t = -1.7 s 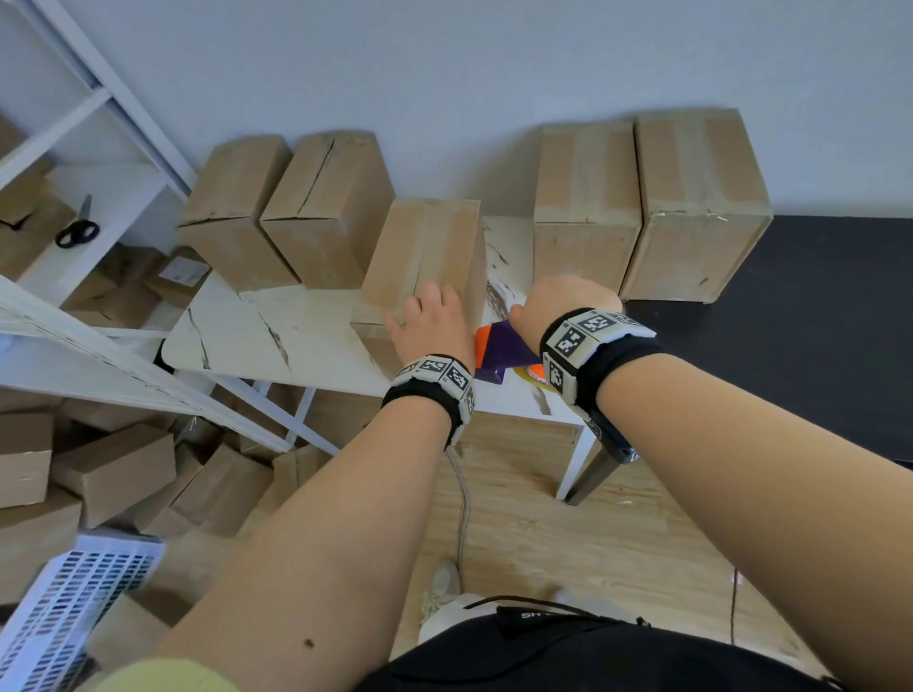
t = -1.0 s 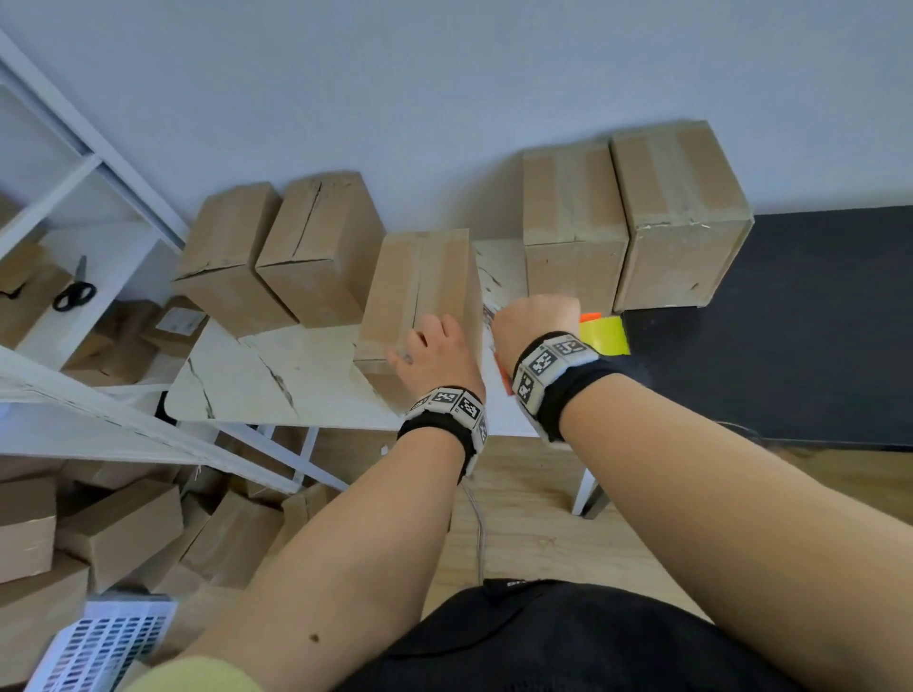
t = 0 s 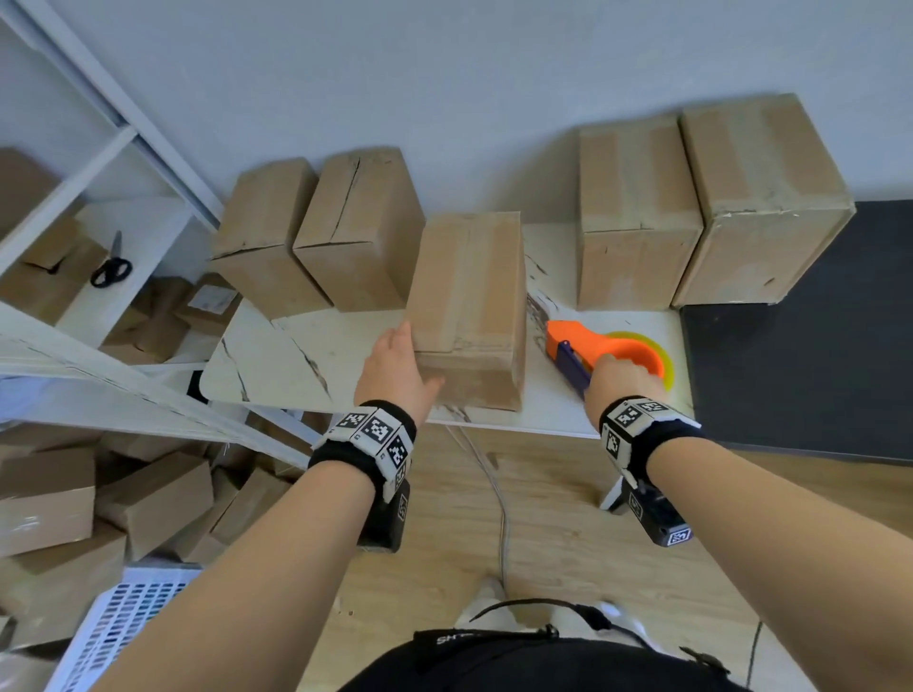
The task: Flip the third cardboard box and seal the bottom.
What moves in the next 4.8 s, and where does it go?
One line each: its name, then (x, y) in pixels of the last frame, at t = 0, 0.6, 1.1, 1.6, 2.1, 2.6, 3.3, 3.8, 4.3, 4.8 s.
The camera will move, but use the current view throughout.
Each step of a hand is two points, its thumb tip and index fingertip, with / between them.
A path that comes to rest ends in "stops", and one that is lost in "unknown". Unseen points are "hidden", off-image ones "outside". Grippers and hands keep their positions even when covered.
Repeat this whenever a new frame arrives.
taped cardboard box: (469, 307) (476, 306) (474, 309) (474, 310) (472, 311) (469, 306) (473, 310) (473, 308) (471, 295) (490, 249)
orange and purple tape dispenser: (605, 357) (599, 364) (599, 364) (599, 364) (599, 364) (599, 364) (599, 364) (599, 364) (582, 359) (597, 354)
left hand: (441, 372)/(401, 317) (391, 373)/(398, 327) (407, 358)/(408, 326) (411, 350)/(409, 327) (415, 353)/(412, 312) (430, 361)/(416, 321) (421, 359)/(413, 313) (413, 353)/(405, 316) (461, 355)/(463, 297) (481, 293)/(485, 249)
right hand: (594, 385)/(603, 371) (543, 358)/(523, 334) (512, 361)/(505, 341) (507, 360)/(519, 338) (502, 363)/(510, 334) (456, 368)/(517, 343) (495, 362)/(518, 334) (506, 363)/(512, 357) (517, 367)/(528, 344) (586, 375)/(599, 355)

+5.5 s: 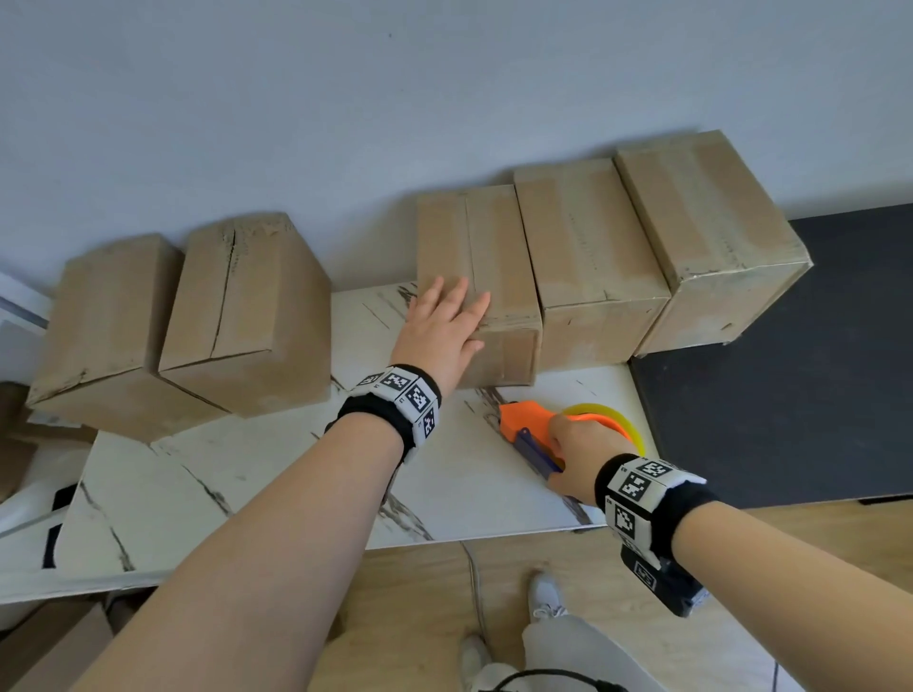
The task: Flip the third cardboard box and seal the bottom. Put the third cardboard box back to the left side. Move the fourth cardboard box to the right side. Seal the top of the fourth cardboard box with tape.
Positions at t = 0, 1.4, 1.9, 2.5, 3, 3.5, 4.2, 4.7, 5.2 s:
taped cardboard box: (479, 278) (447, 288) stops
cardboard box with torn patch: (250, 314) (251, 313) (286, 324) (299, 380) (288, 417) (261, 430) (291, 424) (276, 434) (283, 450)
orange and purple tape dispenser: (565, 435) (462, 421) (466, 432) (466, 432) (466, 432) (466, 432) (469, 439) (475, 451) (440, 489)
left hand: (477, 337)/(482, 289) (239, 380)/(200, 326) (242, 408)/(252, 365) (243, 418)/(210, 374) (232, 502)/(213, 425) (205, 486)/(192, 426) (356, 469)/(319, 389) (370, 422)/(360, 373) (328, 456)/(343, 446)
right hand: (552, 468)/(557, 448) (452, 441)/(460, 429) (323, 417)/(343, 345) (285, 468)/(274, 415) (303, 412)/(334, 334) (291, 447)/(324, 397) (467, 473)/(476, 450) (517, 417)/(527, 460) (464, 415)/(507, 467)

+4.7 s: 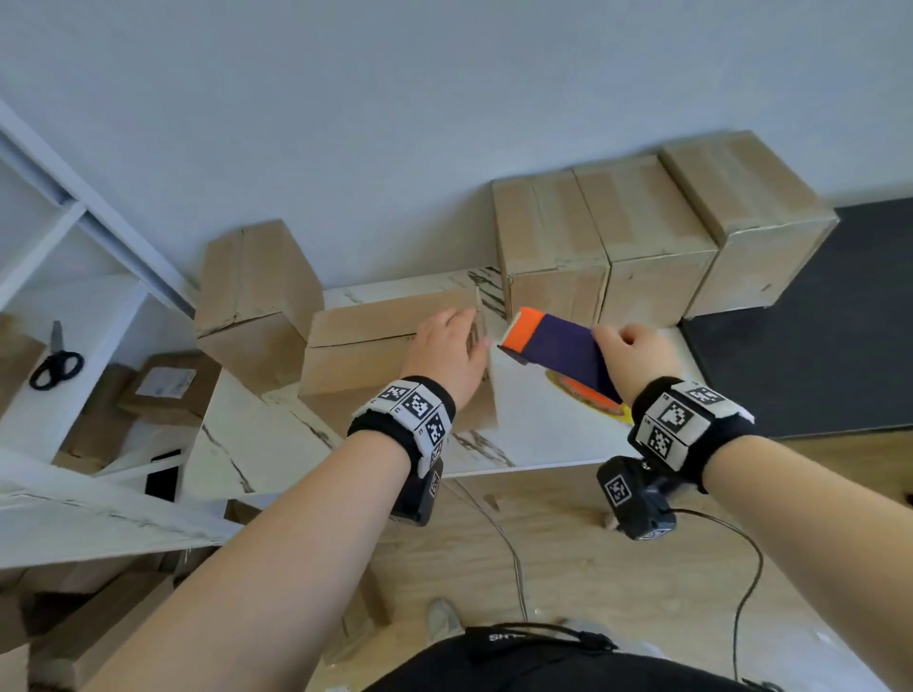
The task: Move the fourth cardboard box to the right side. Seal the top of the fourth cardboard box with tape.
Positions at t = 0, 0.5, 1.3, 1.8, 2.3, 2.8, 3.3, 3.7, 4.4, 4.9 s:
cardboard box with torn patch: (392, 360) (398, 372) (398, 372) (398, 372) (398, 372) (398, 372) (415, 376) (422, 374) stops
orange and purple tape dispenser: (566, 358) (558, 353) (466, 330) (414, 318) (408, 318) (411, 319) (425, 323) (430, 323) (438, 319) (445, 316)
left hand: (485, 330)/(471, 299) (467, 337)/(477, 331) (254, 324)/(259, 332) (277, 338)/(276, 342) (306, 345)/(308, 359) (308, 343)/(315, 366) (324, 332)/(324, 312) (374, 362)/(351, 326) (427, 386)/(382, 323) (430, 387)/(393, 323)
right hand: (602, 327)/(613, 357) (579, 291)/(613, 327) (444, 293)/(508, 305) (388, 285)/(439, 287) (381, 283)/(427, 287) (382, 282)/(430, 285) (398, 285)/(446, 288) (406, 287)/(452, 290) (413, 284)/(459, 283) (418, 282)/(468, 278)

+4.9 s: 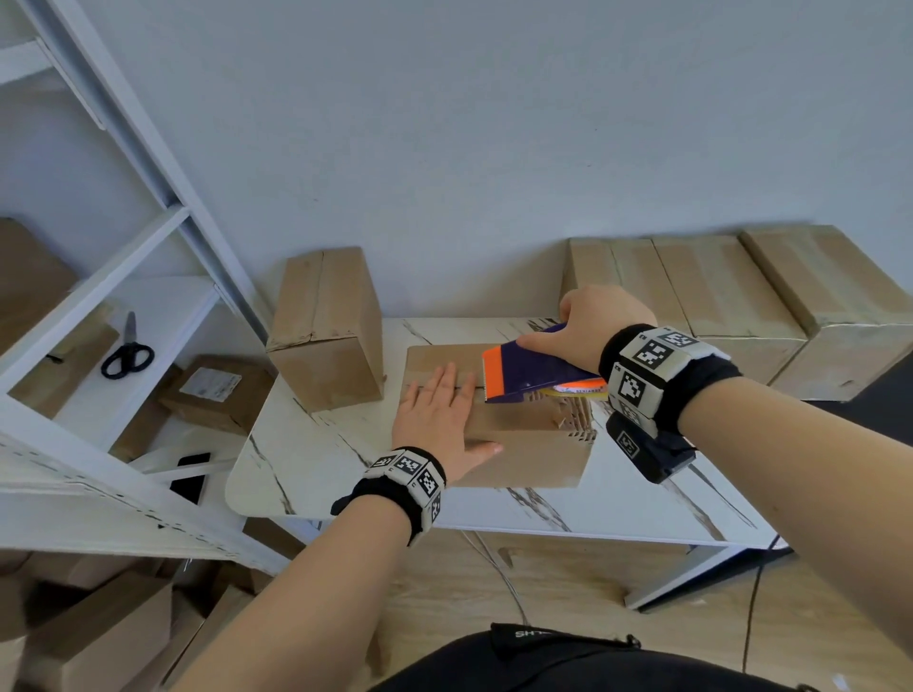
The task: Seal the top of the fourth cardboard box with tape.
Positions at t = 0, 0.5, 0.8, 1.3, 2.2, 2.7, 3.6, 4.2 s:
orange and purple tape dispenser: (541, 370) (547, 355) (551, 354) (553, 361) (611, 359) (620, 358) stops
left hand: (502, 437)/(470, 365) (517, 437)/(476, 361) (518, 438)/(478, 362) (515, 442)/(486, 374) (536, 444)/(503, 360) (541, 446)/(505, 364) (568, 437)/(547, 376) (622, 439)/(541, 380)
right hand: (518, 332)/(570, 336) (526, 360)/(547, 320) (567, 360)/(539, 292) (599, 347)/(555, 309) (672, 353)/(626, 309) (673, 352)/(635, 307) (670, 369)/(633, 321) (669, 358)/(638, 304)

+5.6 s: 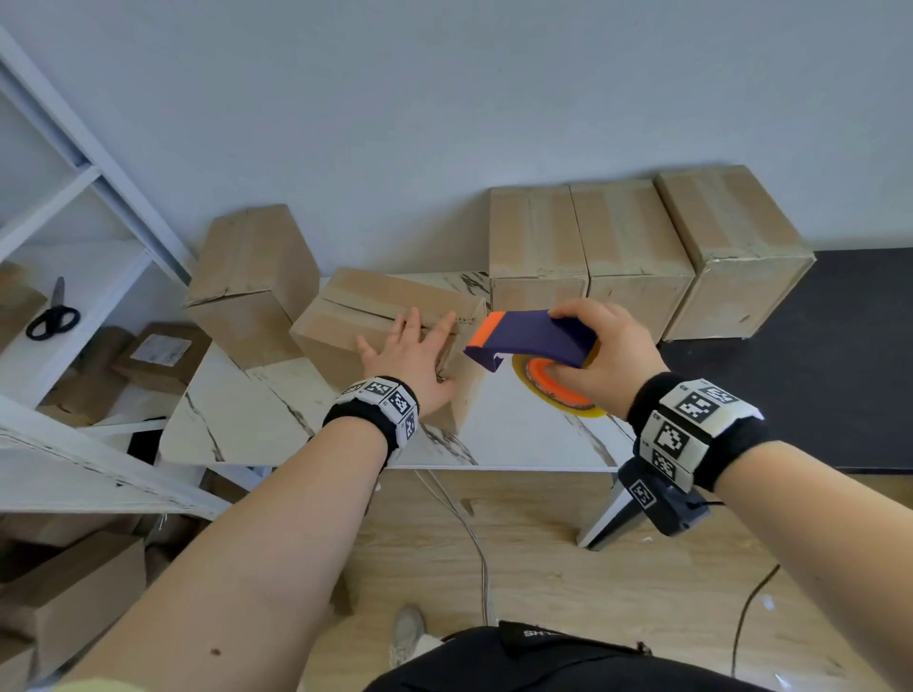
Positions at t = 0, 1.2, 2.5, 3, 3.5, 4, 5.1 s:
cardboard box with torn patch: (388, 342) (393, 336) (394, 326) (379, 326) (360, 337) stops
orange and purple tape dispenser: (542, 352) (554, 386) (503, 388) (496, 400) (464, 406) (410, 401) (461, 359)
left hand: (452, 378)/(448, 313) (436, 367)/(470, 310) (433, 359)/(457, 329) (385, 359)/(411, 332) (347, 355)/(364, 341) (342, 388)/(353, 398) (305, 336)/(315, 348)
right hand: (542, 366)/(549, 313) (561, 431)/(564, 367) (502, 399)/(495, 370) (492, 400)/(482, 379) (466, 420)/(445, 367) (431, 424)/(399, 353) (440, 322)/(481, 345)

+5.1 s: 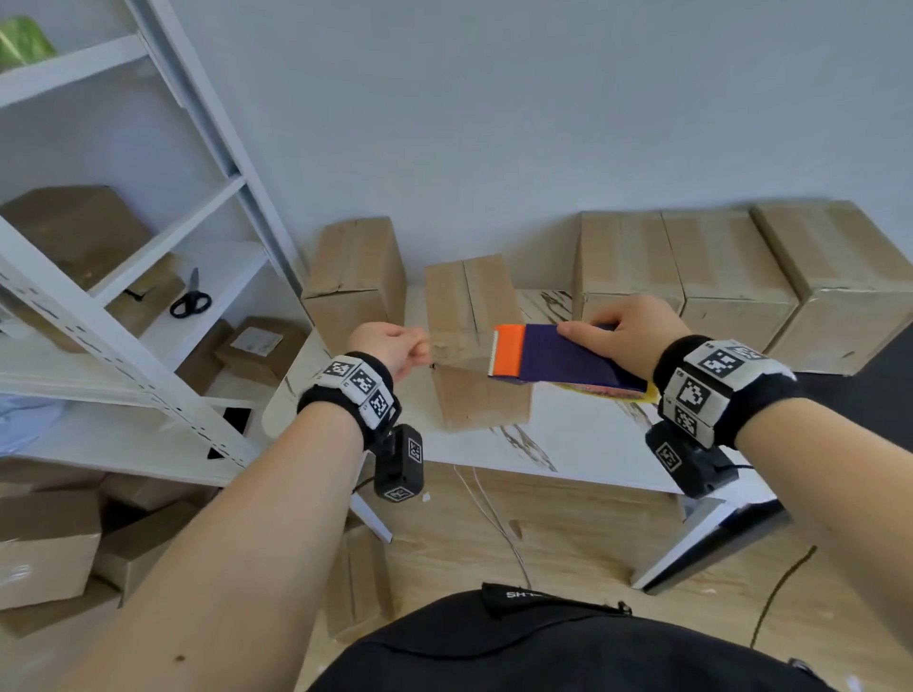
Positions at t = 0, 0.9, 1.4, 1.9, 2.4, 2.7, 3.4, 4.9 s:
cardboard box with torn patch: (476, 338) (476, 338) (474, 331) (475, 330) (484, 323) (488, 316) (491, 314) (497, 313)
orange and purple tape dispenser: (569, 358) (585, 333) (584, 331) (584, 334) (579, 354) (575, 364) (581, 372) (557, 380)
left hand: (422, 327)/(431, 338) (427, 355)/(426, 365) (428, 354)/(430, 368) (437, 348)/(429, 338) (431, 340)/(437, 328) (484, 348)/(472, 322) (506, 378)/(512, 331) (518, 357)/(507, 341)
right hand: (556, 321)/(587, 348) (567, 298)/(604, 318) (568, 296)/(604, 318) (569, 301)/(608, 321) (567, 319)/(602, 344) (570, 325)/(608, 359) (577, 331)/(607, 369) (567, 349)/(584, 362)

